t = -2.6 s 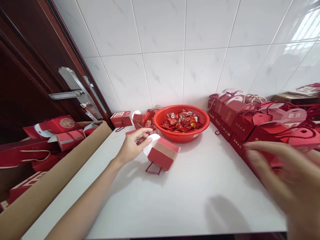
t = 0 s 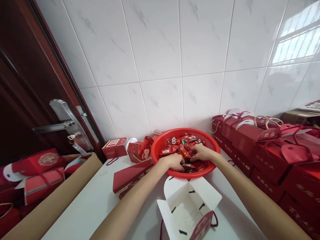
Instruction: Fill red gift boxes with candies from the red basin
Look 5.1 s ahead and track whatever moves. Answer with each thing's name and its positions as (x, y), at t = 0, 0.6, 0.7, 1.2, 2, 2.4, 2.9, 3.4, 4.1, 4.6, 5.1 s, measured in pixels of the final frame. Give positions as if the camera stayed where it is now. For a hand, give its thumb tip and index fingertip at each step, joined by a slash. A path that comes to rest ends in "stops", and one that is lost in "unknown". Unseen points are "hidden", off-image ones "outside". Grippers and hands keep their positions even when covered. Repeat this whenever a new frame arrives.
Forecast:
handful of red wrapped candies: hidden hidden hidden (194, 143) (199, 140) (202, 137) (203, 138) (203, 137) (201, 137) (199, 136) (202, 136)
left hand: (183, 172)/(181, 172) (188, 151)/(182, 156) (187, 150)/(182, 155) (183, 143)/(179, 152) (192, 169)/(199, 164) (199, 171)/(201, 158) (195, 172)/(199, 161) (192, 162)/(197, 151) (185, 143)/(183, 133) (197, 139)/(197, 135) (200, 162)/(203, 159)
right hand: (191, 161)/(192, 157) (188, 148)/(191, 149) (188, 148)/(192, 149) (189, 143)/(190, 142) (194, 137)/(196, 137) (200, 135)/(200, 136) (203, 131)/(204, 134) (206, 135)/(205, 133) (203, 136)/(205, 135) (200, 136)/(199, 134) (202, 133)/(207, 132)

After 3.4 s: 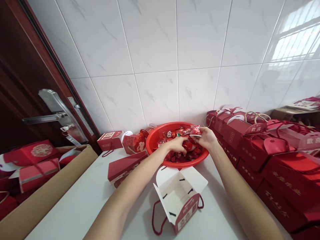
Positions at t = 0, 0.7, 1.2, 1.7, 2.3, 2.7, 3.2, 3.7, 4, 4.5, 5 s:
left hand: (184, 154)/(190, 144) (178, 137)/(177, 127) (189, 133)/(190, 129) (191, 155)/(195, 152) (181, 151)/(179, 140) (181, 144)/(177, 140) (180, 134)/(175, 137) (179, 151)/(177, 142) (176, 145)/(176, 141) (181, 132)/(178, 136) (175, 127)/(177, 119)
right hand: (198, 129)/(197, 127) (195, 130)/(197, 129) (193, 130)/(192, 128) (195, 127)/(199, 127) (198, 127)/(202, 127) (198, 129)/(200, 127) (197, 128)/(200, 128) (197, 129)/(199, 128) (196, 129)/(199, 127) (194, 130)/(197, 127) (191, 130)/(196, 128)

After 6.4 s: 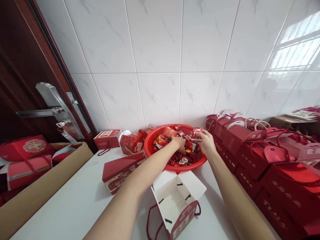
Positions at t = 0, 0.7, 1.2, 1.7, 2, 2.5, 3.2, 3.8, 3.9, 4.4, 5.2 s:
left hand: (185, 158)/(185, 143) (184, 150)/(185, 143) (181, 147)/(183, 145) (176, 128)/(172, 132) (178, 125)/(175, 131) (182, 139)/(187, 137) (185, 156)/(184, 150) (187, 153)/(191, 148) (186, 151)/(190, 147) (178, 135)/(182, 133) (185, 158)/(189, 153)

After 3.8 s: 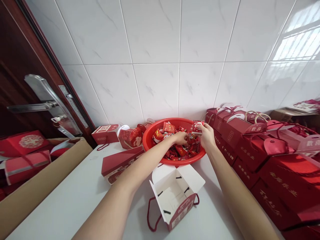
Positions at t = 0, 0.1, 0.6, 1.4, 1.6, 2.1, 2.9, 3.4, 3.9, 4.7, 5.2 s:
left hand: (186, 147)/(190, 142) (185, 145)/(189, 141) (177, 130)/(181, 127) (184, 152)/(188, 147) (188, 154)/(192, 148) (189, 152)/(192, 148) (189, 132)/(185, 130) (189, 133)/(187, 126) (183, 133)/(186, 120) (189, 129)/(189, 125) (192, 126)/(189, 127)
right hand: (196, 126)/(199, 125) (196, 125)/(198, 125) (196, 126)/(198, 125) (195, 126)/(198, 125) (195, 126)/(198, 125) (196, 126)/(197, 125) (194, 126)/(196, 124) (190, 130)/(194, 125) (191, 128)/(196, 124) (190, 126)/(195, 124) (189, 129)/(193, 124)

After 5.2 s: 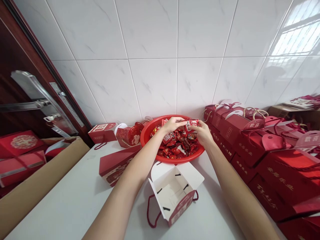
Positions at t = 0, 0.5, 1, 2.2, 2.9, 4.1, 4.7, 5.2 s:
left hand: (190, 123)/(188, 124) (190, 121)/(188, 124) (182, 142)/(183, 144) (180, 129)/(183, 130) (181, 154)/(187, 152) (175, 142)/(177, 138) (171, 148)/(173, 143) (171, 131)/(176, 125)
right hand: (187, 126)/(191, 122) (188, 124)/(192, 121) (192, 121)/(196, 121) (189, 123)/(193, 121) (188, 123)/(192, 122) (190, 123)/(193, 122) (189, 123)/(193, 121) (188, 124)/(192, 122)

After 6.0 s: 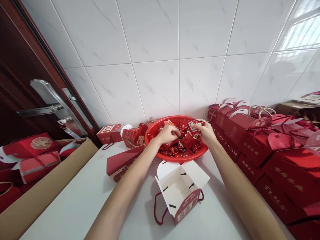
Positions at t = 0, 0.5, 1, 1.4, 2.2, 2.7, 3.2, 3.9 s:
left hand: (174, 138)/(180, 138) (174, 159)/(178, 150) (174, 155)/(177, 150) (178, 133)/(180, 128) (177, 132)/(177, 127) (171, 158)/(171, 155) (173, 158)/(176, 151) (173, 157)/(176, 156)

